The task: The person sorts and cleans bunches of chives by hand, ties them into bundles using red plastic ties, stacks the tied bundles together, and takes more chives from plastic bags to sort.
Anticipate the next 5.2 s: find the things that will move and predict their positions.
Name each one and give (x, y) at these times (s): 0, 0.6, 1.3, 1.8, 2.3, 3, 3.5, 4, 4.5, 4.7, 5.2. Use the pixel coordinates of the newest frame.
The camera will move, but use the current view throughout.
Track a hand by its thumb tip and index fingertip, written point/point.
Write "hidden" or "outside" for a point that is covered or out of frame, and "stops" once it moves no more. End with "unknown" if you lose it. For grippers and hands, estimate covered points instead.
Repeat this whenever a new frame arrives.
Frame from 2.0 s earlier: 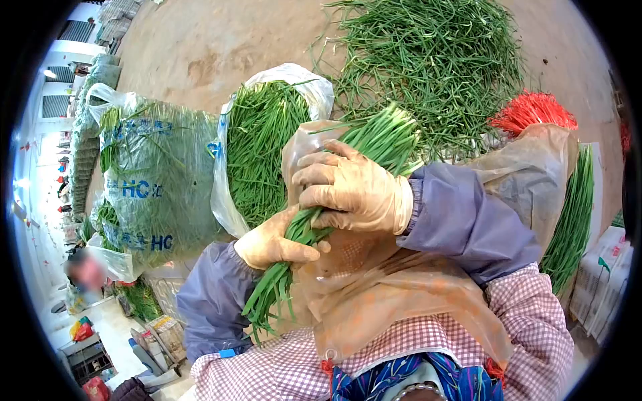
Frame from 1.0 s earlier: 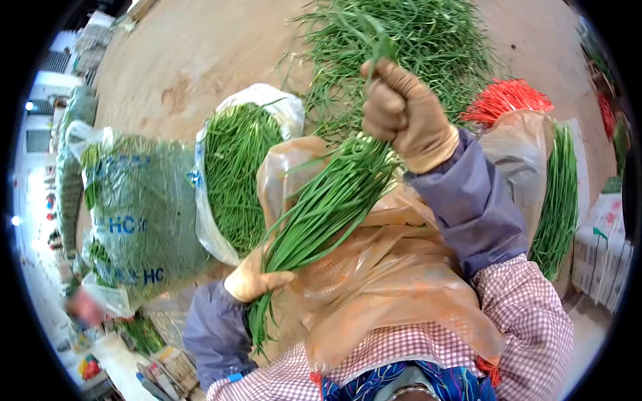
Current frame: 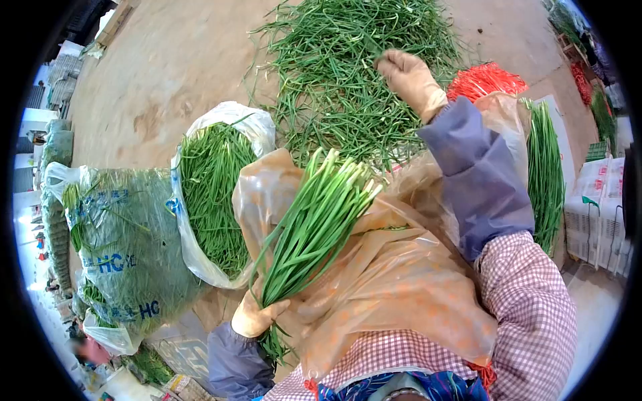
small bunch of green chives: (309, 229) (316, 226) (312, 228) (303, 225) (298, 227) (310, 229) (294, 224) (292, 222) (296, 224) (297, 222) (343, 232)
left hand: (288, 304)/(281, 270) (290, 307)/(284, 273) (290, 306)/(292, 286) (287, 307)/(298, 294) (283, 308)/(299, 289) (299, 309)/(300, 288) (278, 305)/(297, 282) (278, 304)/(298, 282) (281, 304)/(296, 292) (290, 306)/(302, 288) (309, 315)/(304, 275)
right hand: (369, 66)/(367, 58) (340, 140)/(333, 138) (319, 144)/(318, 151) (362, 148)/(356, 136) (387, 101)/(391, 92) (315, 146)/(307, 135) (371, 86)/(369, 88) (333, 127)/(326, 136) (399, 88)/(402, 87) (417, 115)/(394, 124) (370, 141)/(323, 158)

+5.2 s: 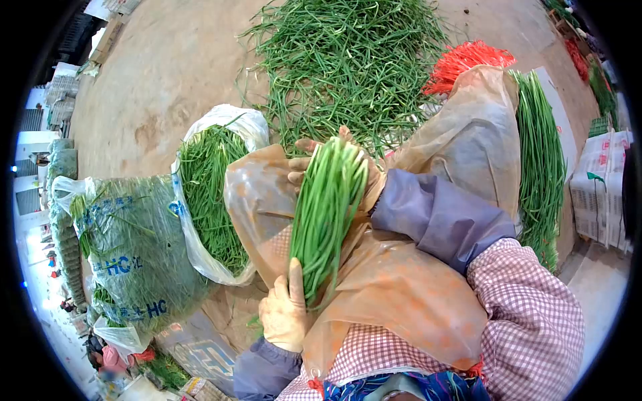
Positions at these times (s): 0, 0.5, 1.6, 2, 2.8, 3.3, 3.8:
small bunch of green chives: (325, 216) (347, 239) (336, 221) (335, 220) (333, 220) (344, 221) (345, 222)
left hand: (302, 303)/(289, 260) (334, 251)/(323, 173) (344, 242)/(325, 191) (346, 247)/(337, 194) (354, 242)/(351, 222) (334, 222)/(350, 203) (324, 216)/(342, 199)
right hand: (345, 124)/(299, 145) (342, 140)/(311, 183) (408, 140)/(373, 125) (356, 157)/(331, 144) (374, 90)/(372, 71) (319, 174)/(319, 171) (376, 54)/(374, 60)

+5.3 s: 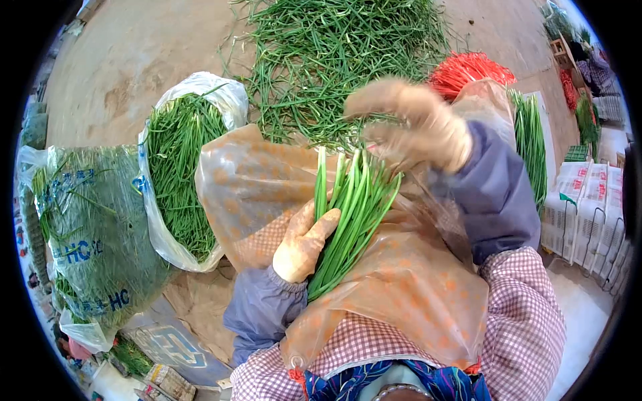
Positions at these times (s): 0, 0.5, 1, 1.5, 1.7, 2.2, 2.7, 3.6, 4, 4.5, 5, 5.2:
small bunch of green chives: (350, 221) (347, 224) (350, 219) (359, 211) (419, 133) (440, 108) (466, 87) (554, 147) (561, 174) (553, 157) (536, 143) hidden
left hand: (336, 212)/(341, 192) (333, 214)/(341, 196) (350, 241)/(351, 200) (373, 236)/(370, 202) (346, 243)/(350, 211) (327, 125)/(278, 52) (461, 67)/(445, 54) (567, 157)/(558, 139) (531, 121)/(520, 122) (520, 119)/(512, 121) (518, 93)/(513, 99) (519, 94)/(515, 101)
right hand: (368, 142)/(353, 112) (344, 177)/(335, 167) (433, 99)/(397, 89) (367, 134)/(347, 105) (490, 37)/(475, 23) (499, 51)/(491, 39) (468, 59)/(472, 49) (543, 171)/(550, 136) (563, 184)/(551, 159) (549, 165)/(553, 149) (528, 152)/(545, 141) (525, 144)/(555, 130)

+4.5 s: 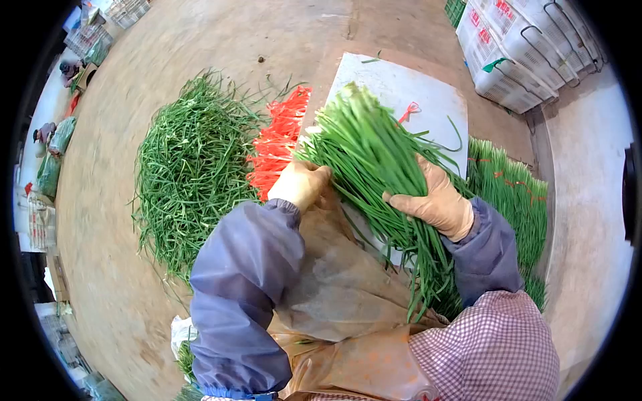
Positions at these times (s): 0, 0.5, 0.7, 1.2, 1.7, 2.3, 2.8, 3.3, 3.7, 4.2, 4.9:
small bunch of green chives: (393, 170) (365, 175) hidden hidden hidden hidden hidden hidden hidden hidden hidden
large bundle of green chives: (366, 180) (366, 180) (366, 180) (380, 153) (383, 153) (379, 150) (385, 142) (394, 138) (402, 137) (415, 149) (418, 147)
red plastic tie: (408, 112) (408, 112) (408, 112) (408, 112) (408, 112) (408, 112) (408, 112) (408, 112) (408, 112) (408, 112) (343, 198)
left hand: (327, 170)/(326, 180) (300, 142)/(308, 150) (302, 141)/(311, 149) (310, 216)/(307, 212) (342, 179)/(339, 174) (328, 164)/(330, 142) (348, 155)/(381, 116) (354, 149)/(382, 104) (354, 151)/(382, 99) (351, 146)/(384, 103) (358, 149)/(377, 103)
right hand: (391, 202)/(387, 152) (365, 201)/(375, 147) (348, 210)/(357, 145) (371, 192)/(355, 144) (360, 198)/(359, 139) (378, 180)/(360, 130) (388, 167)/(378, 114) (394, 166)/(388, 111) (405, 149)/(391, 105) (344, 201)/(347, 202) (352, 205)/(347, 196)

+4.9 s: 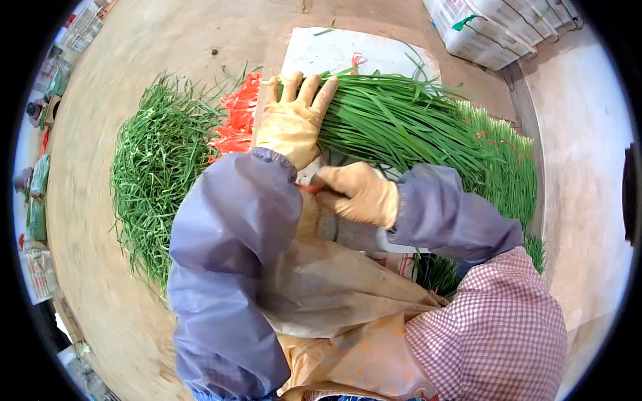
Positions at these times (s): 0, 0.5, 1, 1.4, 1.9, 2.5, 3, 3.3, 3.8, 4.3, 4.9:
large bundle of green chives: (386, 120) (373, 111) (359, 133) (358, 142) (367, 187) (339, 185) (350, 220) stops
red plastic tie: (311, 187) (319, 148) (318, 95) (330, 147) (357, 112) (317, 94) (318, 165) (316, 154) (315, 153) (301, 162) (326, 158)
left hand: (318, 131)/(332, 77) (326, 126)/(329, 84) (329, 130)/(333, 110) (322, 150)/(334, 130) (302, 216)/(317, 195) (293, 223)/(291, 212) (319, 208)/(313, 198) (318, 188)/(308, 195) (320, 185)/(310, 192) (319, 184)/(308, 183) (319, 185)/(310, 177)
right hand: (319, 198)/(312, 188) (335, 162)/(332, 152) (312, 78)/(310, 80) (349, 102)/(352, 104) (356, 108)/(374, 113) (322, 111)/(318, 104) (310, 161)/(309, 154) (311, 157)/(310, 151) (311, 161)/(310, 154) (310, 173)/(307, 171) (318, 154)/(319, 143)

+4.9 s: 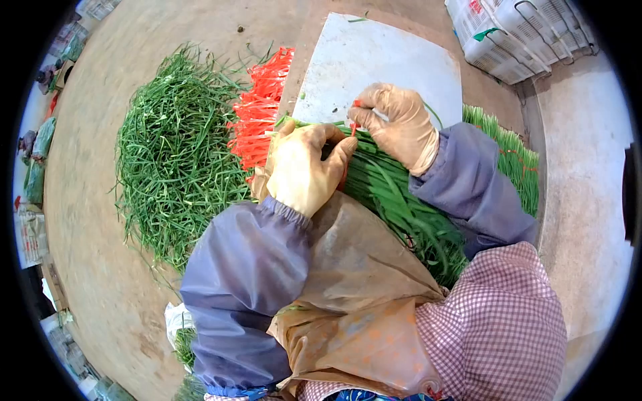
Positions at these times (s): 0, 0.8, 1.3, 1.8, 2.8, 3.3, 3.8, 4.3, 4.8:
large bundle of green chives: (376, 182) (384, 128) (377, 140) (379, 138) (382, 138) (389, 137) (386, 136) (382, 139) (406, 131)
red plastic tie: (352, 130) (359, 165) (357, 147) (358, 143) (358, 144) (354, 148) (356, 147) (355, 149) (364, 167)
left hand: (352, 145)/(342, 139) (337, 152)/(337, 103) (220, 132)/(223, 125) (243, 118)/(251, 115) (298, 96)/(291, 87) (323, 101)/(318, 105) (324, 97)/(323, 104) (206, 124)/(214, 127) (387, 160)/(364, 105)
right hand: (354, 116)/(356, 106) (381, 199)/(380, 211) (353, 189)/(354, 190) (349, 189)/(356, 198) (357, 193)/(345, 191) (355, 195)/(348, 197) (354, 192)/(351, 198) (353, 196)/(346, 196) (366, 184)/(359, 176)

